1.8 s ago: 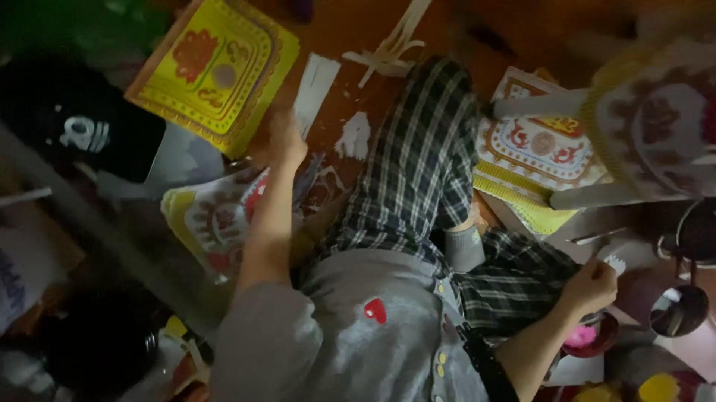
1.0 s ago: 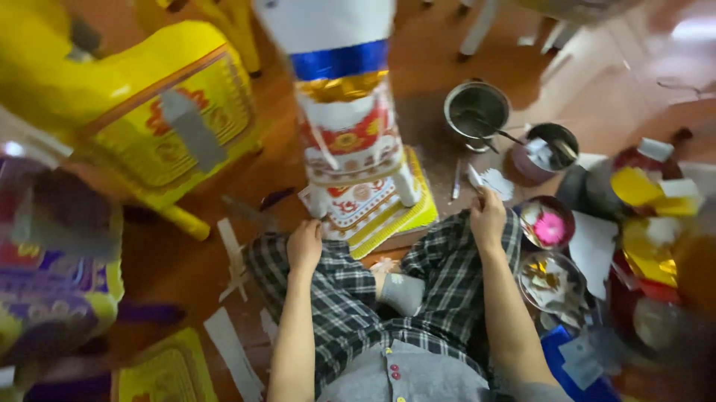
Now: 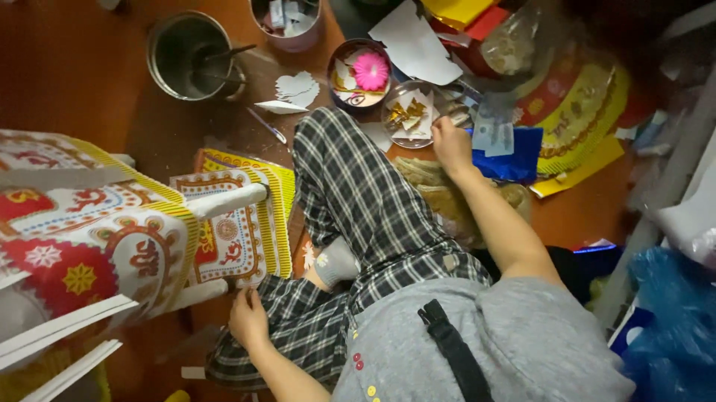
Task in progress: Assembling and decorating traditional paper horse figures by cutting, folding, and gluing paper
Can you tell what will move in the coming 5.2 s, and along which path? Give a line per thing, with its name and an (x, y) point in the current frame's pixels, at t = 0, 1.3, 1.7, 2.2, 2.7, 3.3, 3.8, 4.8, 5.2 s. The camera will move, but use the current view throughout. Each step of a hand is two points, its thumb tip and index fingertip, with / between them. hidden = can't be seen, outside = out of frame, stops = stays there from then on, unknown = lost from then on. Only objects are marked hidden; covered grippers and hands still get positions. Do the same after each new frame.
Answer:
red paper sheet: (484, 23) (484, 23) (469, 13) outside (390, 212) (315, 306) (305, 274) (238, 237) (243, 243)
left hand: (253, 292)/(250, 288) (249, 293)/(245, 289) (251, 295)/(247, 292) (249, 292)/(248, 286) (349, 253)/(351, 225) (297, 275)/(287, 253) (300, 281)/(267, 253) (256, 253)/(260, 237) (267, 258)/(258, 246)
right hand: (433, 128)/(436, 128) (449, 99)/(445, 105) (499, 26)/outside outside (348, 322)/(355, 314) (324, 292)/(281, 289) (297, 280)/(279, 274) (298, 250)/(301, 246) (296, 251)/(312, 259)

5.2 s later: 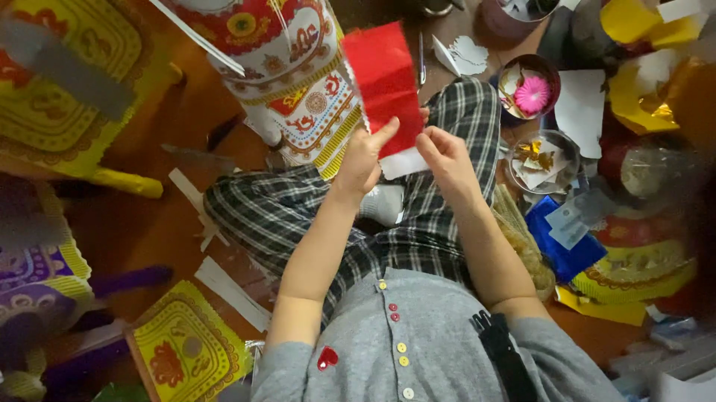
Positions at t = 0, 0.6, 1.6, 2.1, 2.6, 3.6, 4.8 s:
red paper sheet: (385, 92) (383, 111) (403, 134) (413, 154) (406, 147) (397, 153) (396, 159)
left hand: (401, 114)/(397, 102) (378, 103)/(394, 92) (391, 114)/(394, 96) (400, 142)/(408, 127) (378, 135)/(404, 132) (382, 150)/(378, 133) (389, 151)/(391, 143)
right hand: (414, 135)/(417, 152) (401, 154)/(403, 156) (416, 132)/(415, 130) (419, 147)/(412, 130) (433, 131)/(420, 115) (400, 149)/(406, 140) (406, 145)/(408, 143)

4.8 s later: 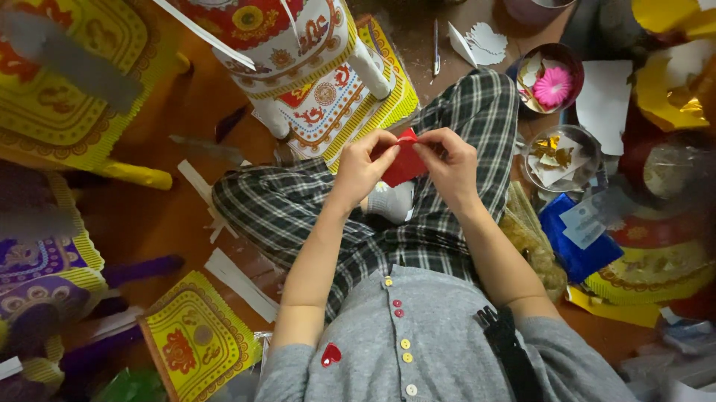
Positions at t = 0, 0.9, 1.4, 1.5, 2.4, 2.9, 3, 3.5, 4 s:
red paper sheet: (405, 160) (417, 141) (416, 167) (416, 180) (415, 166) (419, 164) (415, 169) (408, 167) (400, 173)
left hand: (398, 149)/(401, 141) (401, 142)/(399, 141) (395, 163)/(405, 150) (391, 180)/(401, 173) (408, 177)/(414, 179) (411, 159)/(412, 174) (414, 170)/(417, 179) (390, 174)/(393, 163) (390, 172)/(388, 188)
right hand: (416, 143)/(419, 141) (445, 126)/(439, 131) (438, 158)/(433, 153) (441, 171)/(433, 167) (445, 151)/(427, 147) (406, 159)/(413, 157) (414, 153)/(418, 153) (409, 154)/(415, 156) (414, 156)/(418, 162)

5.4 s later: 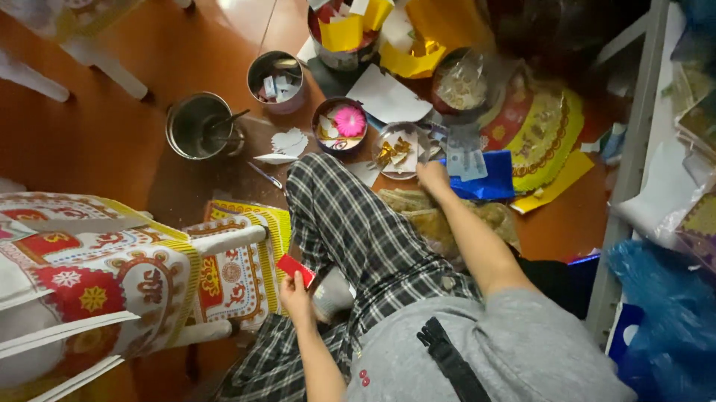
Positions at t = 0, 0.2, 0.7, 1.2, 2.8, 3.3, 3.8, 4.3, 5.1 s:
red paper sheet: (295, 270) (295, 270) (298, 272) (300, 274) (298, 275) (300, 272) (298, 272) (202, 370) outside
gold-handled scissors: hidden hidden (409, 151) (409, 151) hidden hidden hidden (305, 251) (273, 381)
round metal dish with gold and white cutouts: (402, 151) (403, 141) (464, 98) (414, 152) (394, 200) stops
left hand: (296, 271)/(296, 273) (296, 270)/(296, 273) (298, 272)/(298, 275) (301, 273)/(302, 275) (300, 276)/(304, 285) (301, 273)/(300, 275) (300, 272)/(297, 272) (220, 360)/(215, 359) outside
right hand: (415, 166)/(418, 177) (425, 158)/(423, 167) (478, 125)/(475, 127) (432, 160)/(438, 173) (411, 161)/(417, 147) unknown

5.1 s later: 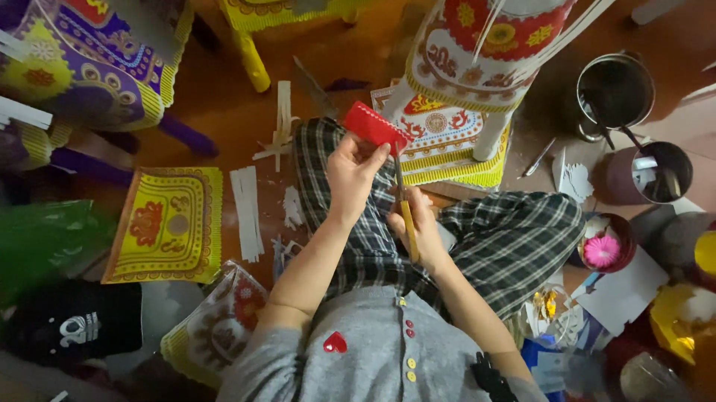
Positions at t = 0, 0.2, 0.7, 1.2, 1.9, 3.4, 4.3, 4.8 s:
red paper sheet: (376, 128) (383, 132) (388, 136) (394, 138) (396, 137) (395, 143) (403, 163) (400, 151)
gold-handled scissors: (405, 205) (407, 206) (408, 210) (411, 210) (414, 207) (416, 201) (422, 199) (421, 197)
left hand: (387, 148)/(378, 137) (397, 149)/(387, 135) (399, 153)/(390, 142) (401, 156)/(394, 145) (404, 156)/(396, 143) (412, 147)/(406, 143) (418, 166)/(411, 164) (419, 156)/(415, 158)
right hand: (388, 214)/(393, 190) (390, 211)/(398, 198) (392, 210)/(397, 196) (400, 214)/(399, 199) (402, 210)/(403, 206) (398, 202)/(396, 193) (399, 197)/(411, 171) (395, 204)/(395, 197)

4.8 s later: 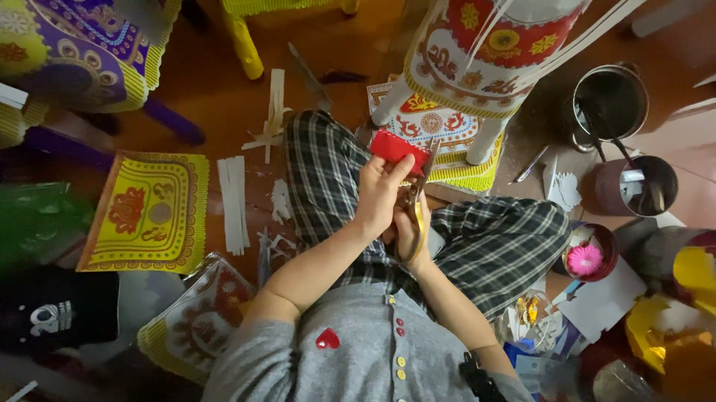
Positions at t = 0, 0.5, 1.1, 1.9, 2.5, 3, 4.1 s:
red paper sheet: (398, 152) (386, 154) (342, 153) (333, 153) (338, 165) (330, 171) (330, 175)
gold-handled scissors: (416, 199) (412, 199) (381, 205) (366, 209) (363, 209) (358, 211) (352, 208)
left hand: (418, 158)/(413, 159) (414, 161)/(408, 166) (365, 164)/(362, 169) (339, 168)/(338, 173) (338, 179)/(336, 180) (326, 172)/(323, 172) (320, 160)/(319, 166)
right hand: (390, 207)/(390, 199) (382, 207)/(397, 177) (357, 216)/(359, 192) (347, 223)/(343, 209) (346, 218)/(343, 208) (345, 225)/(341, 216) (330, 222)/(325, 212)

